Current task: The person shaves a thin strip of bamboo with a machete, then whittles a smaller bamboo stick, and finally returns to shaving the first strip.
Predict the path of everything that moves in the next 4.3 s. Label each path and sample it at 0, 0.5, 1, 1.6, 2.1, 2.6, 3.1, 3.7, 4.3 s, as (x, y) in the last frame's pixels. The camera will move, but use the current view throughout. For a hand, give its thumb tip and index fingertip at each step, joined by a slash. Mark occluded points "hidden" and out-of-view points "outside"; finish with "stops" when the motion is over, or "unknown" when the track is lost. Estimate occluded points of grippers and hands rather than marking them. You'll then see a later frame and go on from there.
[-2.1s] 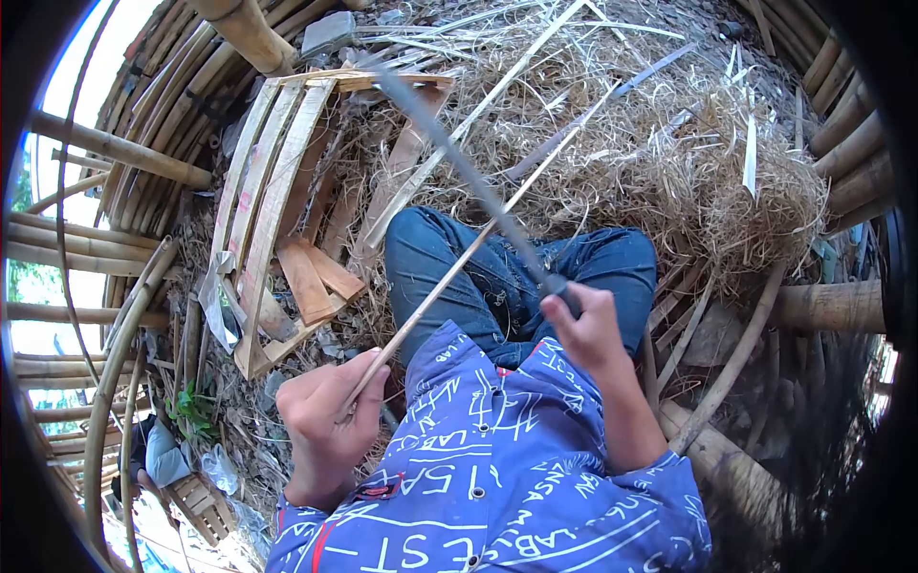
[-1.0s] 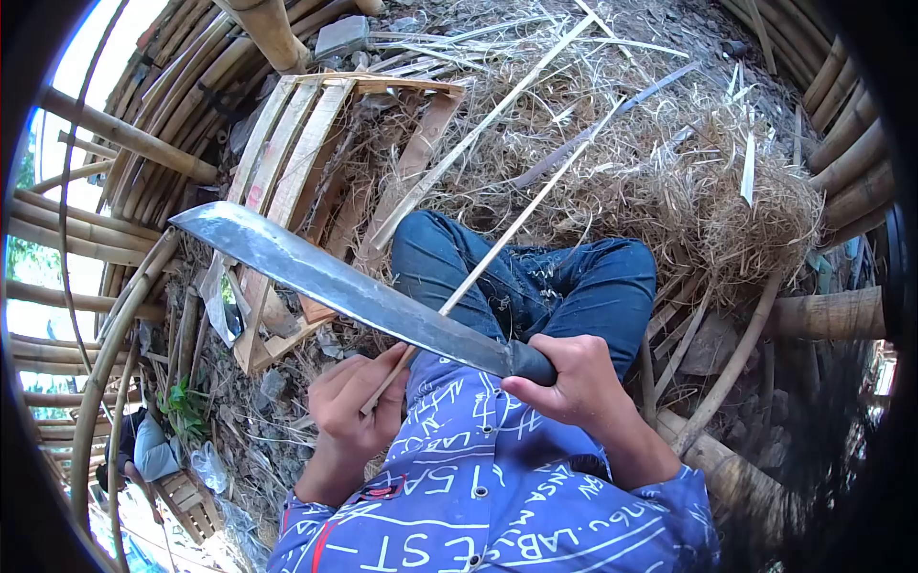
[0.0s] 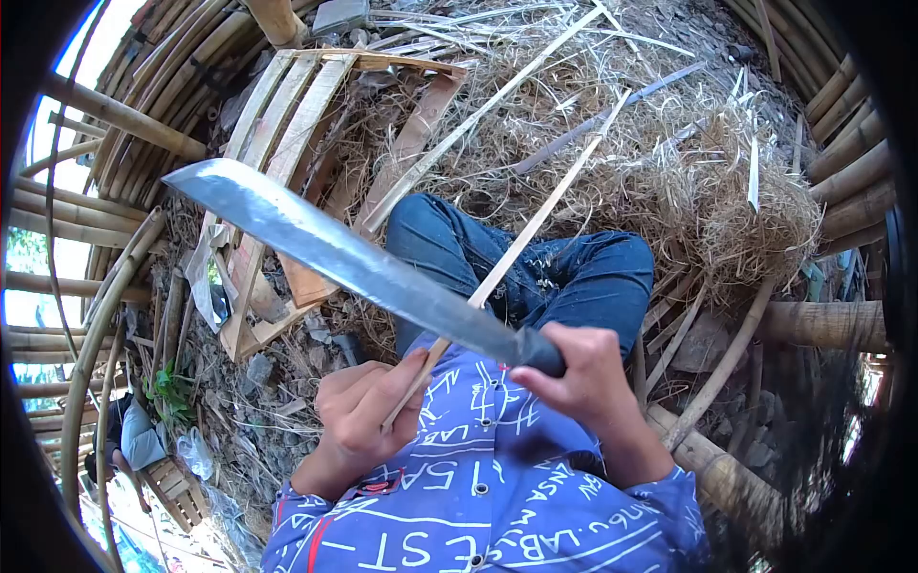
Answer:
machete: (366, 269) (381, 249) (456, 213) (494, 179) (551, 165) (386, 233) (516, 164) (466, 190) (592, 141)
long pale bamboo strip: (512, 252) (506, 242) (505, 248) (511, 246) (505, 222) (506, 216) (508, 219) (512, 207) (528, 219)
left hand: (422, 367)/(419, 344) (410, 358)/(412, 333) (410, 365)/(410, 346) (410, 367)/(409, 349) (395, 345)/(391, 329) (387, 339)/(378, 327) (393, 346)/(389, 336) (381, 334)/(377, 326) (413, 357)/(403, 343)
right hand: (502, 372)/(548, 355) (515, 354)/(546, 344) (540, 316)/(568, 324) (562, 278)/(579, 288) (576, 259)/(581, 286) (501, 329)/(540, 324) (566, 254)/(584, 272) (534, 293)/(551, 303) (605, 204)/(612, 232)

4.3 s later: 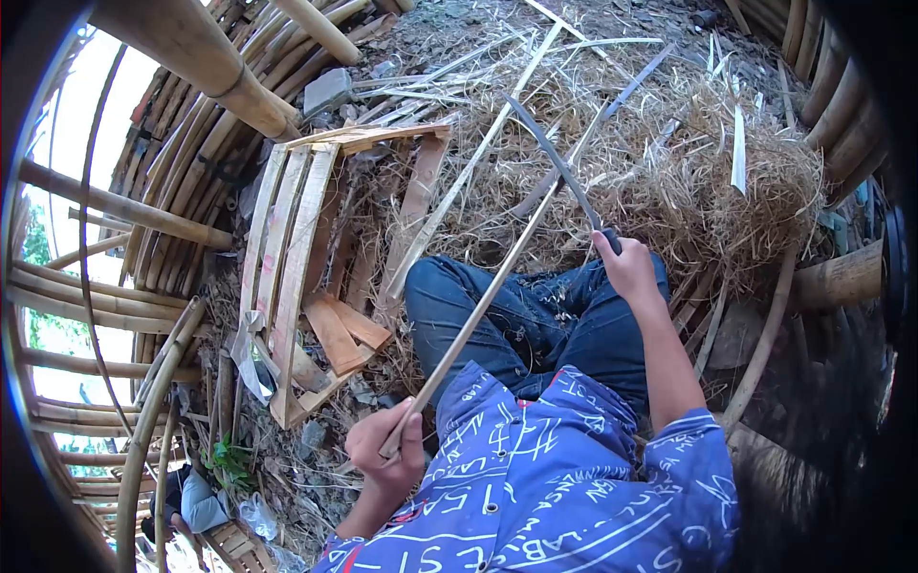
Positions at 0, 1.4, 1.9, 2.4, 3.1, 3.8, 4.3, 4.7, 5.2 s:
machete: (567, 172) (476, 215) (496, 197) (517, 186) (534, 172) (487, 206) (512, 202) (517, 204) (538, 177)
long pale bamboo strip: (501, 275) (480, 257) (485, 248) (500, 239) (502, 233) (504, 236) (496, 244) (498, 249) (490, 257)
left hand: (417, 411)/(408, 401) (377, 380)/(383, 379) (374, 380)/(381, 380) (391, 373)/(396, 373) (383, 374)/(391, 377) (387, 376)/(393, 376) (370, 388)/(374, 389) (378, 395)/(382, 398) (362, 400)/(368, 407)
right hand: (592, 232)/(608, 255) (533, 278)/(560, 283) (542, 257)/(563, 266) (559, 238)/(576, 253) (567, 232)/(585, 249) (556, 268)/(583, 272) (559, 272)/(582, 272) (554, 289)/(579, 290) (567, 251)/(591, 259)

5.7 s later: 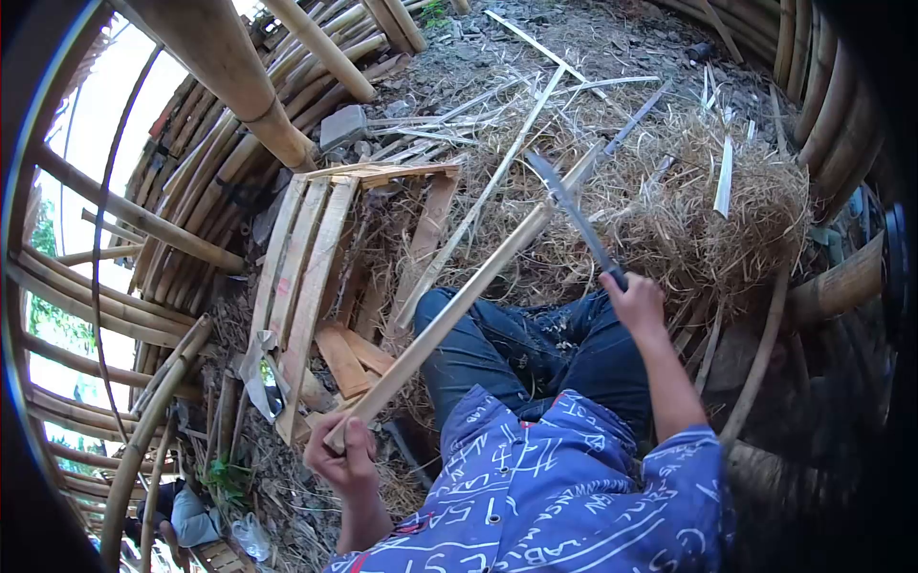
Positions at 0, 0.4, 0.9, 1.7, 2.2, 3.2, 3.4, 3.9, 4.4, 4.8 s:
machete: (577, 216) (587, 236) (472, 262) (474, 277) (424, 295) (565, 216) (548, 226) (568, 211) (557, 220) (553, 257)
long pale bamboo strip: (470, 289) (460, 281) (458, 308) (480, 330) (507, 323) (493, 299) (484, 291) (489, 293) (480, 286) (493, 281)
left hand: (348, 412)/(353, 416) (325, 406)/(325, 395) (350, 447)/(331, 423) (412, 448)/(393, 434) (451, 442)/(435, 427) (374, 451)/(354, 438) (352, 439)/(343, 422) (357, 435)/(349, 424) (351, 406)/(351, 405) (403, 429)/(387, 389)
right hand: (602, 271)/(623, 284) (598, 297)/(595, 327) (523, 385)/(538, 376) (545, 383)/(563, 374) (527, 400)/(546, 387) (583, 291)/(592, 303) (574, 301)/(588, 313) (597, 264)/(613, 275) (586, 279)/(602, 295) (577, 328)/(588, 348)

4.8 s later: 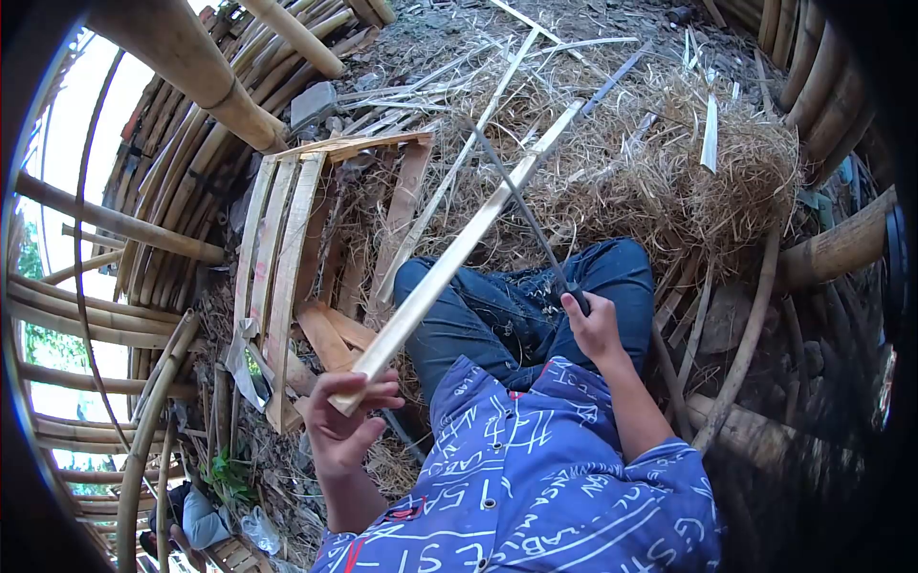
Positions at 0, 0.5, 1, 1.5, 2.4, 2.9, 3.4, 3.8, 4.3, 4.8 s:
machete: (531, 218) (417, 298) (565, 209) (456, 274) (421, 295) (549, 217) (415, 258) (446, 214) (521, 188) (548, 167)
long pale bamboo strip: (463, 245) (496, 272) (483, 299) (493, 293) (490, 294) (494, 308) (494, 279) (500, 267) (488, 281) (497, 263)
left hand: (378, 410)/(359, 369) (446, 421)/(439, 394) (444, 462)/(436, 444) (449, 461)/(456, 438) (470, 464)/(459, 438) (472, 486)/(466, 460) (453, 467)/(439, 438) (468, 453)/(442, 417) (426, 490)/(403, 448) (427, 467)/(402, 422)
right hand: (561, 291)/(574, 312) (535, 384)/(556, 369) (610, 291)/(627, 307) (564, 350)/(591, 342) (554, 376)/(577, 357) (595, 296)/(614, 313) (536, 360)/(557, 352) (540, 316)/(556, 316) (559, 274)/(573, 290) (584, 237)/(593, 261)

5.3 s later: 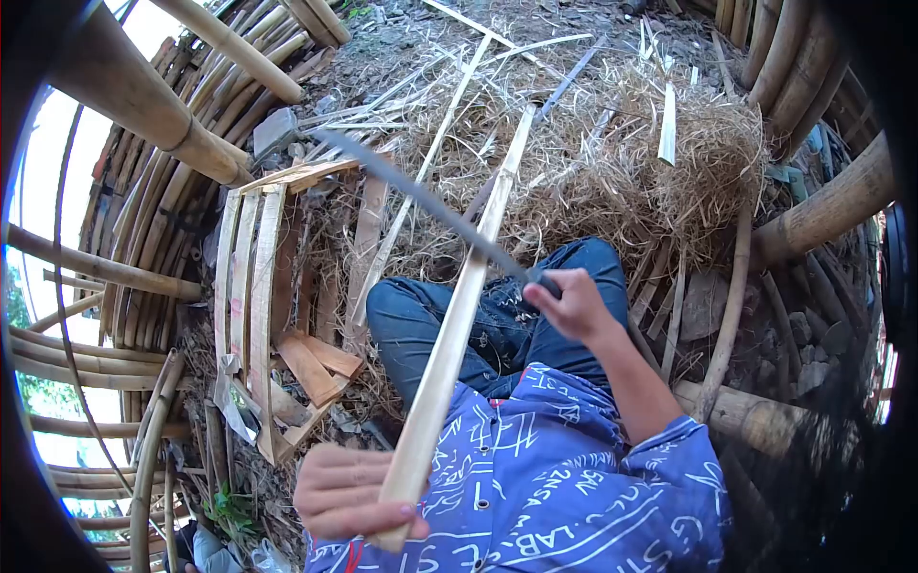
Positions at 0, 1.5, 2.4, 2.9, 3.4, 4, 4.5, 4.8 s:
machete: (445, 213) (378, 297) (513, 202) (399, 264) (515, 206) (418, 235) (469, 187) (422, 229)
long pale bamboo strip: (463, 307) (464, 292) (436, 303) (431, 306) (419, 318) (397, 299) (386, 302) (386, 299)
left hand: (427, 518)/(400, 494) (436, 489)/(427, 467) (434, 462)/(414, 433) (448, 441)/(428, 406) (452, 451)/(427, 413) (410, 431)/(386, 382) (365, 423)/(364, 374) (363, 413)/(364, 370)
right hand: (518, 291)/(537, 299) (513, 362)/(535, 351) (545, 264)/(564, 287) (497, 361)/(523, 356) (538, 260)/(546, 290) (483, 353)/(497, 353) (520, 274)/(537, 296) (488, 327)/(510, 338)

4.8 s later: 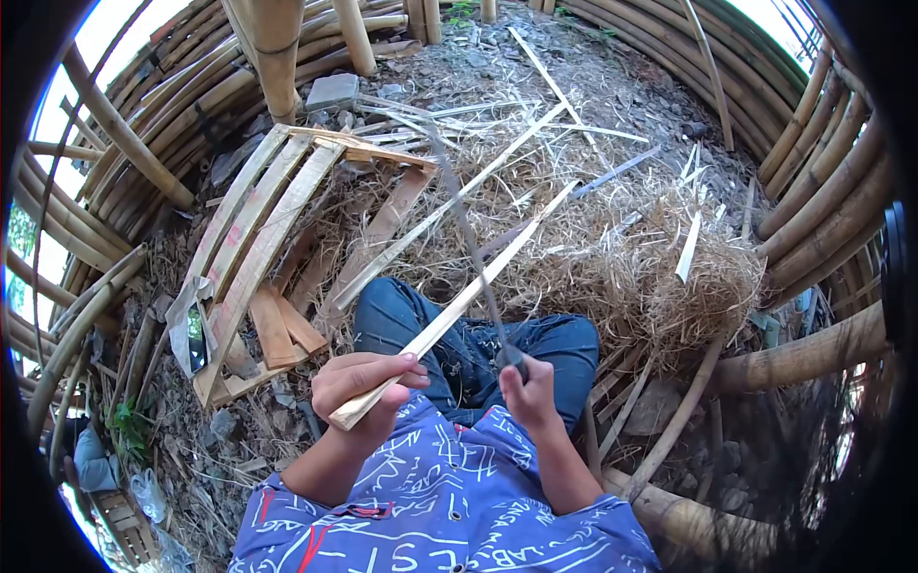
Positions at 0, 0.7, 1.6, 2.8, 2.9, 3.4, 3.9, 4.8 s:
machete: (473, 251) (477, 241) (535, 233) (551, 266) (548, 266) (547, 263) (527, 281) (507, 276)
long pale bamboo strip: (463, 299) (469, 288) (472, 273) (436, 249) (436, 249) (417, 297) (375, 316) (375, 316)
left hand: (409, 393)/(409, 354) (376, 401)/(392, 349) (351, 385)/(371, 338) (272, 310)/(286, 295) (284, 313)/(300, 296) (260, 401)/(272, 393) (287, 518)/(319, 464) (252, 372)/(244, 340)
right hand: (500, 357)/(506, 374) (512, 336)/(519, 347) (539, 295)/(543, 314) (550, 331)/(546, 356) (549, 331)/(545, 357) (547, 332)/(540, 358) (532, 337)/(525, 361) (518, 340)/(516, 367)

